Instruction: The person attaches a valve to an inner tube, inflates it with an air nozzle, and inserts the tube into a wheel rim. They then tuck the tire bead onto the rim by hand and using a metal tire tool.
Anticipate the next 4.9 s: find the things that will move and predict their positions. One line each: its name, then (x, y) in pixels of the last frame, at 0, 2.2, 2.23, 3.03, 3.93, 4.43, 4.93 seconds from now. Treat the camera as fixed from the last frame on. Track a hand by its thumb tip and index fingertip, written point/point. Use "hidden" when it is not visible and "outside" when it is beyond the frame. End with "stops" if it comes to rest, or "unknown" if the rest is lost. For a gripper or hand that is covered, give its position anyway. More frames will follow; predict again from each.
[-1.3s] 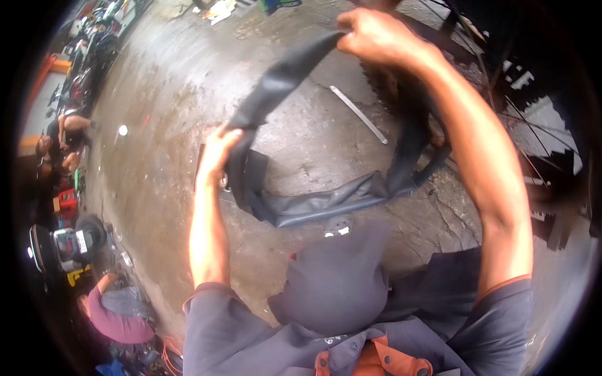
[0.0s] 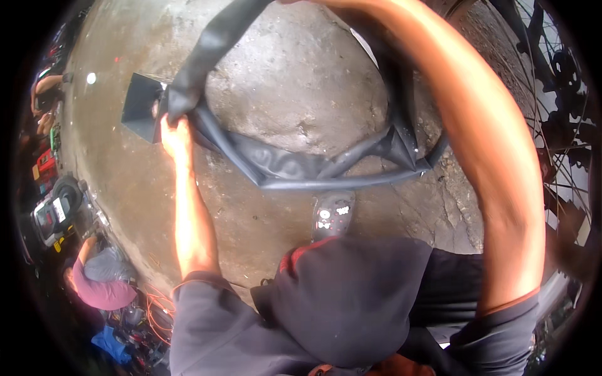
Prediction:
black rubber inner tube: (301, 169) (332, 171) (334, 170) (343, 179) (330, 160) (333, 158) (330, 168)
left hand: (186, 114)/(174, 109) (314, 185)/(317, 171) (311, 183)/(315, 171) (324, 176)/(327, 169) (336, 199)/(335, 181) (343, 197)/(343, 180) (299, 179)/(300, 168)
right hand: outside (402, 169)/(399, 157) (405, 166)/(401, 155) (389, 185)/(382, 167) (395, 188)/(392, 181) (424, 146)/(431, 141) (413, 146)/(417, 138)

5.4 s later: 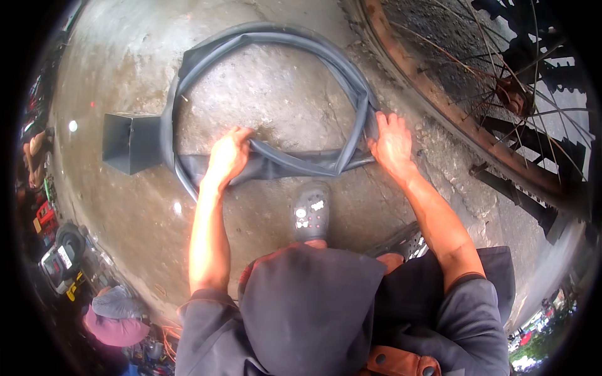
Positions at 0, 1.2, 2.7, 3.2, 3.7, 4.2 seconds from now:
black rubber inner tube: (292, 164) (268, 178) (255, 170) (253, 185) (268, 187) (294, 189)
left hand: (246, 145)/(252, 134) (223, 193)/(206, 187) (232, 189)/(228, 180) (228, 189)/(230, 169) (209, 155)/(202, 140) (285, 78)/(279, 74)
right hand: (374, 139)/(379, 117) (362, 189)/(346, 175) (286, 193)/(280, 156) (279, 204)/(267, 188) (319, 154)/(320, 138) (362, 84)/(366, 69)

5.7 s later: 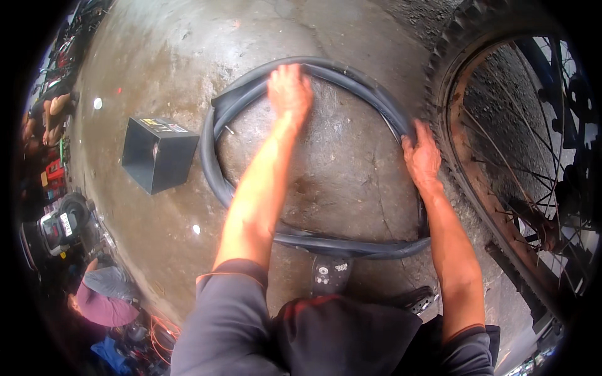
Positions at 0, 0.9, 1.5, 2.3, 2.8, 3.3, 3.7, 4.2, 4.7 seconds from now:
black rubber inner tube: (315, 242) (314, 242) (317, 242) (290, 233) (287, 230) (281, 233) (315, 240) (319, 238) (317, 234)
left hand: (306, 81)/(299, 70) (290, 85)/(286, 48) (273, 83)/(274, 63) (217, 137)/(222, 122) (214, 141)/(221, 120) (224, 126)/(225, 119) (217, 130)/(219, 124) (208, 119)/(209, 114) (208, 120)/(208, 111)
right hand: (403, 140)/(416, 120) (377, 102)/(379, 78) (389, 110)/(394, 91) (240, 139)/(250, 137) (242, 129)/(246, 124) (234, 132)/(231, 125) (419, 197)/(447, 196) (439, 210)/(433, 214) (444, 215)/(429, 210)

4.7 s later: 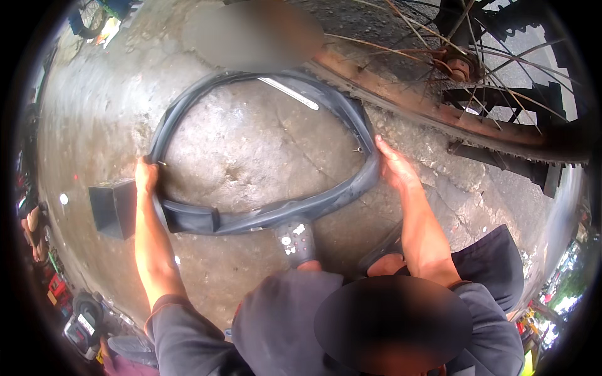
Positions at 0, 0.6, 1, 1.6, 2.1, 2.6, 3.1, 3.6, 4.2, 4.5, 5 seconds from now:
black rubber inner tube: (273, 215) (260, 215) (466, 291) hidden hidden hidden (565, 268) (425, 126) (554, 73) hidden hidden
rusty spoked wheel with knobby tire: (458, 66) (458, 66) (458, 66) (458, 66) (458, 66) (458, 66) (458, 66) (414, 31) (399, 26) (388, 40) (411, 60)
left hand: (151, 165)/(148, 158) (143, 194)/(139, 192) (188, 194)/(166, 167) unknown
right hand: (377, 138)/(366, 144) (328, 130)/(324, 106) unknown

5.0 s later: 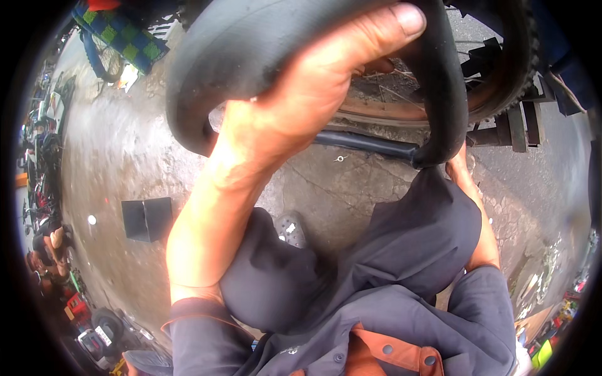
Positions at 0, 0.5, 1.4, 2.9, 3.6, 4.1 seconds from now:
black rubber inner tube: (273, 38) (263, 40) (314, 45) (376, 149) (347, 140) (326, 137)
rusty spoked wheel with knobby tire: (376, 75) (382, 75) (430, 96) (356, 63) stops
left hand: (400, 1)/outside (423, 2)/(424, 11) (430, 24)/(423, 16) outside outside (270, 143)/(259, 130)
right hand: (441, 118)/(453, 115) (463, 106)/(477, 104) (460, 105)/(472, 105) unknown

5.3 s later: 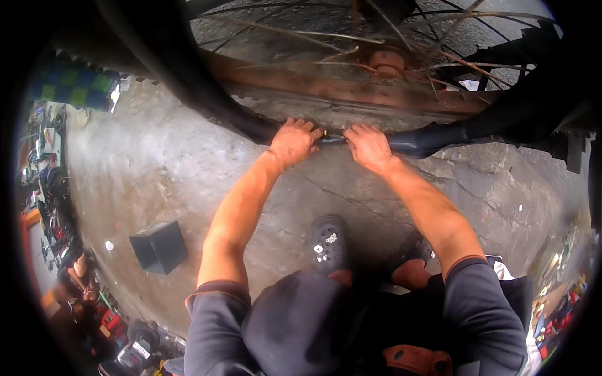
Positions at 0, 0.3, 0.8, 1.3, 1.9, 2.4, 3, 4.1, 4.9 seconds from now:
black rubber inner tube: (331, 139) (357, 138) (361, 115) (350, 115) (353, 119) (372, 116) (366, 117) (363, 119) (355, 115)
left hand: (313, 147)/(318, 131) (339, 142)/(343, 129) (342, 114)/(347, 101) (331, 106)/(336, 99) (333, 117)/(332, 115) (348, 118)/(346, 114) (346, 110)/(349, 106) (336, 123)/(347, 107) (344, 122)/(345, 107)
right hand: (351, 142)/(348, 135) (363, 177)/(361, 167) (350, 139)/(357, 110) (345, 159)/(349, 133) (403, 130)/(393, 133) (406, 128)/(416, 131) (376, 123)/(379, 113) (373, 125)/(379, 125) (370, 117)/(367, 110)

